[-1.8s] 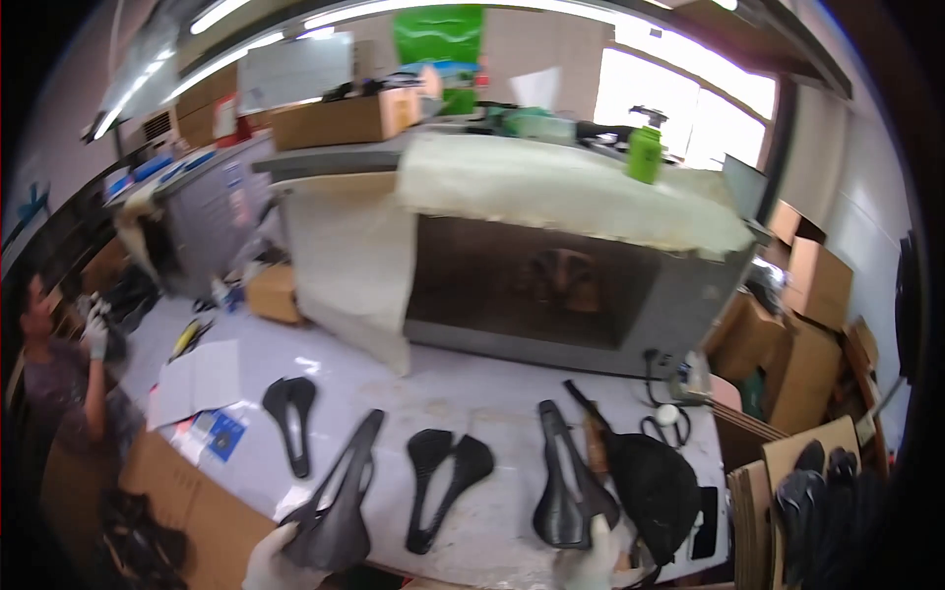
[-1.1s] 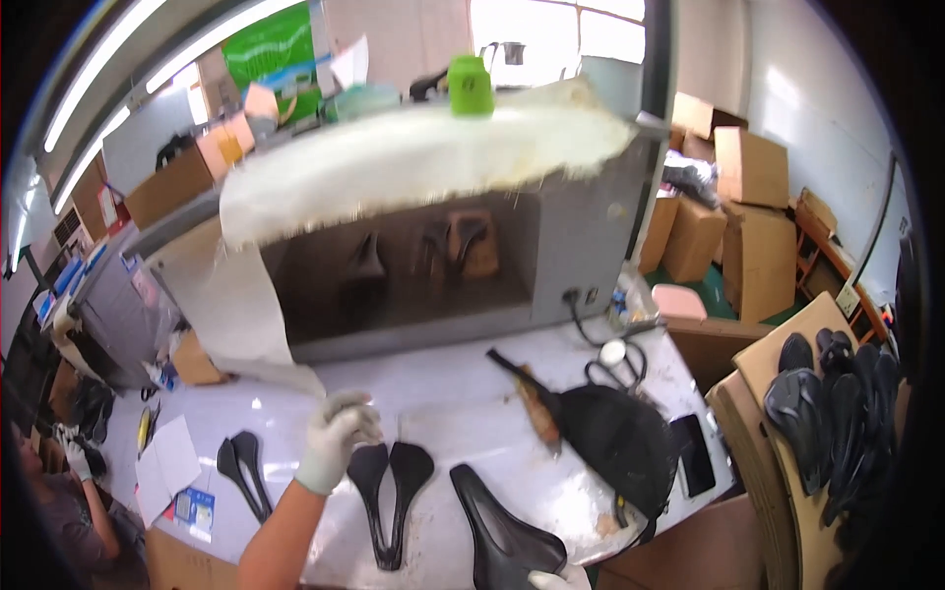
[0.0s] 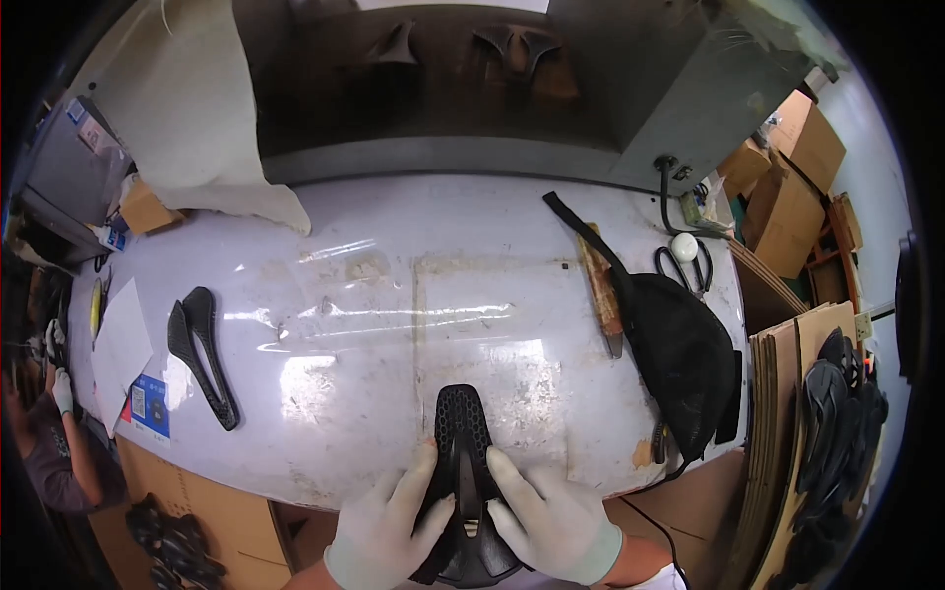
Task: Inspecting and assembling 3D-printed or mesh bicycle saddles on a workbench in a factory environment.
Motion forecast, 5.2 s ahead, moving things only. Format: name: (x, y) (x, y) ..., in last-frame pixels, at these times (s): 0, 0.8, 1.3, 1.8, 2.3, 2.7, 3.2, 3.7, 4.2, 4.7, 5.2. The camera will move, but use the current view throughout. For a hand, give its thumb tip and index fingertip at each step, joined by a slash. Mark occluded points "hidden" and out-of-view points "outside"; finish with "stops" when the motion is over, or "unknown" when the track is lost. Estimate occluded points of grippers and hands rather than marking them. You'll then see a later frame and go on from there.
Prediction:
black honeycomb mesh saddle pad: (465, 484) (470, 484) (471, 491) (470, 495) (478, 502) (477, 504) (478, 503) (480, 502) (479, 503) (467, 502) (468, 504)
left hand: (447, 506)/(426, 443) (451, 498)/(440, 436) (454, 512)/(442, 449) (459, 490)/(447, 428) (454, 468)/(461, 413) (455, 464)/(460, 411) (457, 462)/(462, 411) (463, 462)/(468, 413) (463, 475)/(460, 417) outside/(421, 529) outside/(446, 540)
right hand: (500, 513)/(499, 454) (499, 502)/(497, 449) (490, 512)/(487, 460) (485, 502)/(489, 451) (522, 587)/(502, 547) outside/(503, 549) (518, 584)/(501, 545) (504, 585)/(494, 544) (521, 554)/(501, 539) stops

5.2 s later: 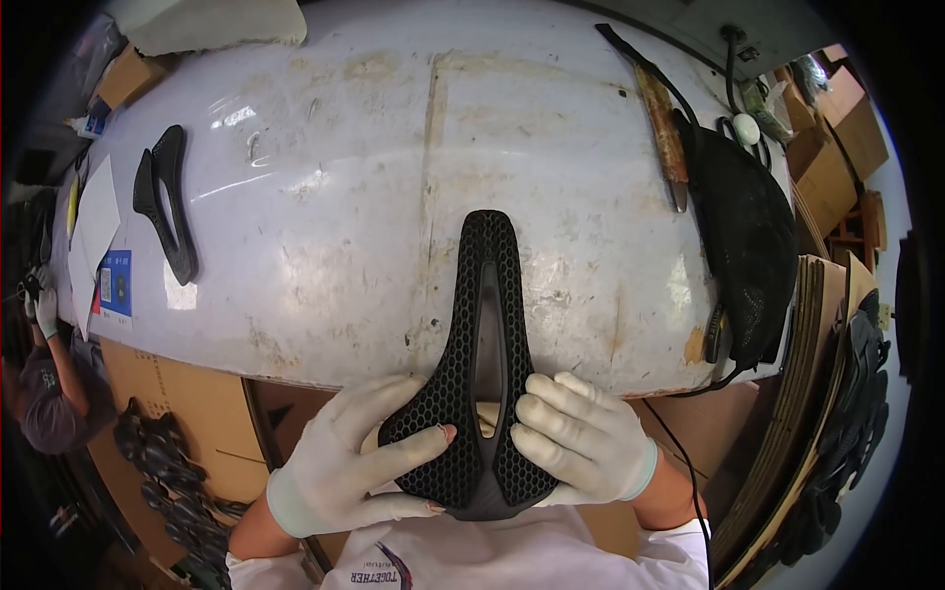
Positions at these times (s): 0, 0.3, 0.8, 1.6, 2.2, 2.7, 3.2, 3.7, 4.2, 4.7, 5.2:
black carbon saddle shell: (484, 391) (485, 392) (482, 385) (479, 383) (468, 463) (412, 331) hidden hidden hidden hidden (427, 459)
black honeycomb mesh saddle pad: (480, 383) (481, 385) (481, 378) (478, 377) (467, 459) (413, 324) hidden hidden hidden hidden (433, 456)
left hand: (437, 514)/(448, 433) (438, 512)/(448, 433) (442, 520)/(456, 435) (420, 437)/(422, 372) (466, 462)/(452, 377) (444, 449)/(430, 388) (443, 467)/(443, 391) (501, 449)/(494, 394) (499, 450)/(466, 392) (502, 472)/(469, 414) (440, 483)/(415, 431)
right hand: (540, 455)/(520, 429) (538, 462)/(521, 430) (528, 477)/(512, 430) (523, 493)/(508, 434) (519, 470)/(528, 388) (471, 437)/(437, 362) (474, 414)/(429, 349) (513, 400)/(493, 363) (479, 356)/(455, 327) (466, 425)/(402, 377) (421, 505)/(415, 429)

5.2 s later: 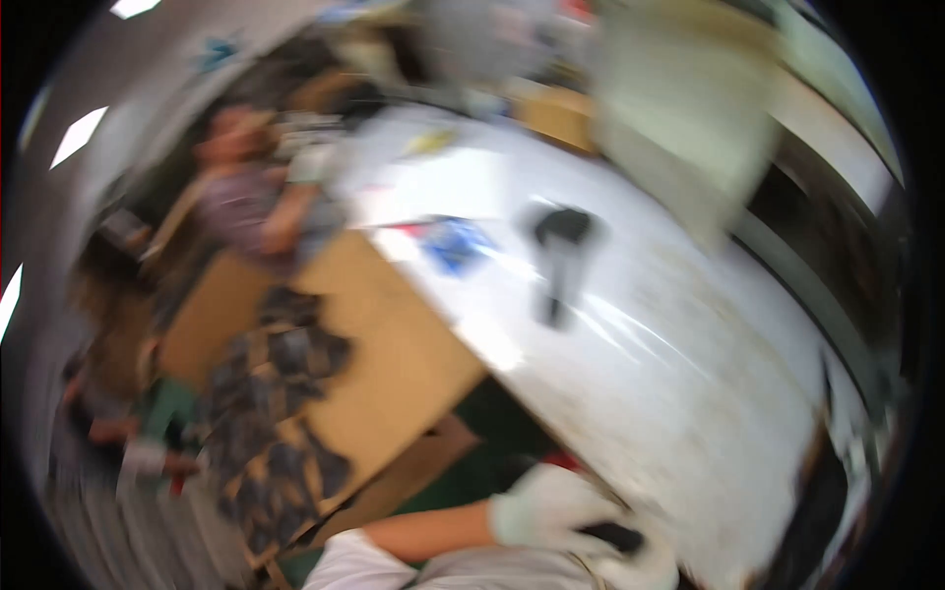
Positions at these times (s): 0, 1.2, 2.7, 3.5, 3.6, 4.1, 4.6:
black carbon saddle shell: (608, 537) (583, 522) (574, 517) (593, 540) (600, 537) (594, 530) (612, 525)
black honeycomb mesh saddle pad: (614, 537) (571, 545) (571, 531) (589, 551) (594, 548) (578, 542) (593, 536)
left hand: (603, 555)/(615, 518) (575, 538)/(585, 516) (569, 544)/(599, 531) (544, 499)/(546, 507) (548, 489)/(547, 502) (592, 530)/(556, 515) (614, 552)/(582, 516)
right hand: (594, 557)/(604, 520) (569, 568)/(600, 548) (578, 572)/(607, 553) outside/(643, 577) outside/(645, 572) (591, 570)/(622, 548) (603, 555)/(640, 542)

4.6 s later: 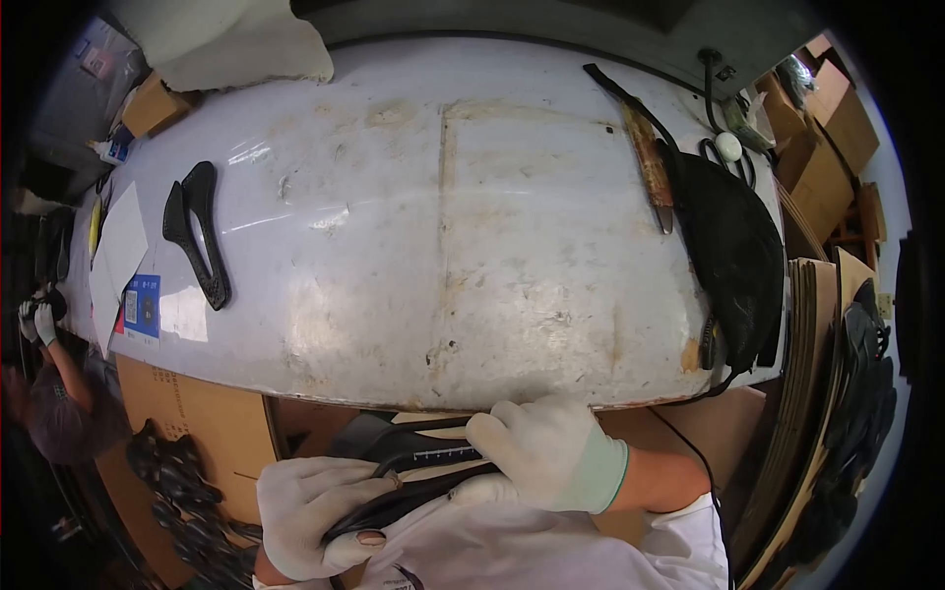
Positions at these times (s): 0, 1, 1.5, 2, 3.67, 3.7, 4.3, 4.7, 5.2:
black carbon saddle shell: (421, 469) (456, 401) (455, 398) (458, 394) (493, 373) (491, 374) (506, 334) (462, 336) (437, 342)
black honeycomb mesh saddle pad: (406, 500) (443, 439) (440, 435) (441, 428) (491, 408) (488, 409) (505, 317) (459, 315) (430, 322)
left hand: (404, 544)/(377, 486) (405, 458)/(409, 428) (420, 454)/(407, 418) (460, 453)/(402, 417) (471, 460)/(471, 392) (473, 456)/(471, 389) (447, 456)/(395, 300) (497, 460)/(463, 319) (468, 467)/(404, 313)
right hand: (455, 493)/(496, 439) (485, 458)/(562, 421) (474, 453)/(562, 417) (472, 445)/(559, 412) (516, 429)/(585, 382) (516, 428)/(584, 381) (565, 356)/(537, 308) (501, 374)/(473, 340) (506, 416)/(455, 395)

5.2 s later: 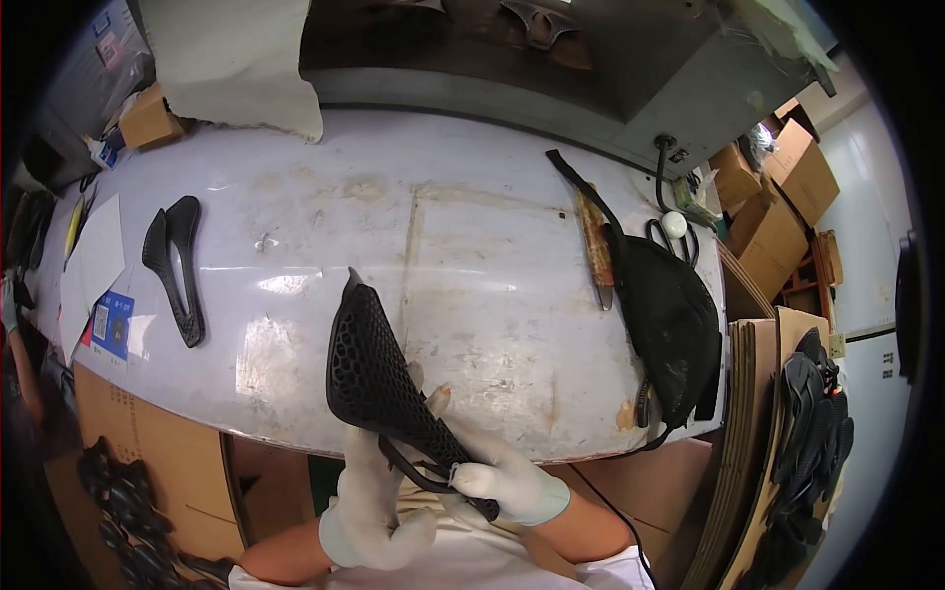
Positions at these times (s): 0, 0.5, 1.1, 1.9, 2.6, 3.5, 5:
black carbon saddle shell: (396, 401) (389, 395) (389, 394) (399, 402) (418, 459) (440, 491) (424, 495)
black honeycomb mesh saddle pad: (390, 383) (385, 376) (385, 377) (398, 386) (418, 448) (445, 535) (419, 526)
left hand: (422, 510)/(371, 376) (413, 508)/(364, 369) (453, 505)/(346, 363) (416, 500)/(351, 370) (397, 510)/(409, 481) (409, 545)/(421, 514) (410, 548)/(413, 514)
right hand: (455, 466)/(408, 448) (487, 458)/(408, 440) (470, 475)/(414, 436) (467, 461)/(397, 461) (501, 467)/(545, 374) (466, 515)/(472, 496) (456, 550)/(443, 507)

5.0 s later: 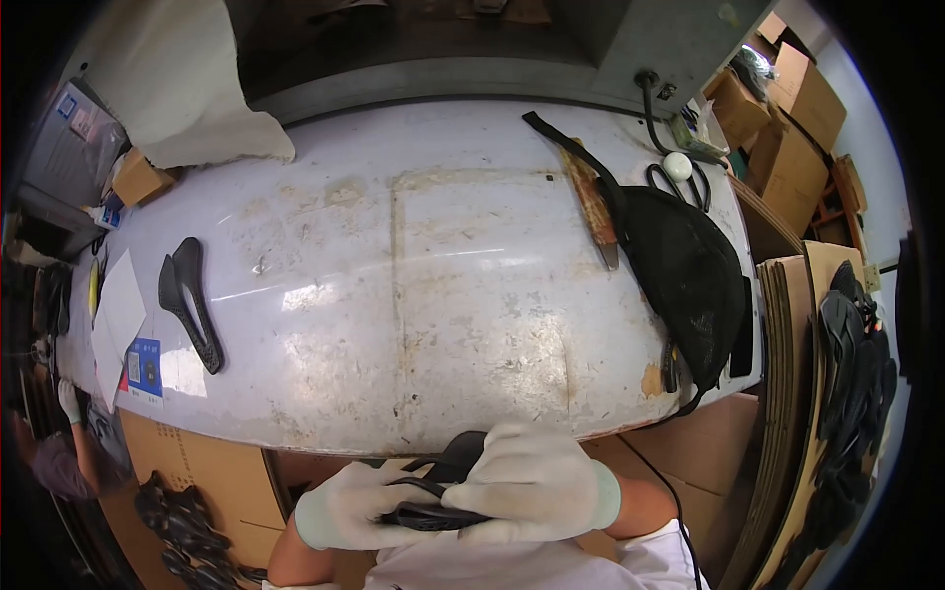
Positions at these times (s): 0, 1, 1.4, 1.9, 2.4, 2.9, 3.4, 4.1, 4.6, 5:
black carbon saddle shell: (436, 487) (454, 449) (457, 451) (466, 451) (434, 470) (442, 505) (462, 497) (476, 503) stops
black honeycomb mesh saddle pad: (433, 518) (493, 478) (488, 483) (503, 480) (433, 463) (442, 506) (463, 510) (476, 513) stops
left hand: (431, 539)/(432, 506) (479, 512)/(474, 462) (480, 514)/(472, 465) (477, 511)/(466, 472) (423, 505)/(437, 478) (442, 531)/(444, 481) (447, 502)/(433, 451) (466, 509)/(447, 460) (468, 500)/(453, 463) (455, 474)/(444, 470)
right hand: (465, 541)/(447, 499) (491, 488)/(501, 451) (505, 485)/(495, 465) (479, 499)/(490, 454) (516, 461)/(479, 399) (477, 505)/(476, 487) (473, 462)/(481, 448) (496, 490)/(500, 448) (501, 480)/(498, 454) (531, 453)/(495, 454)

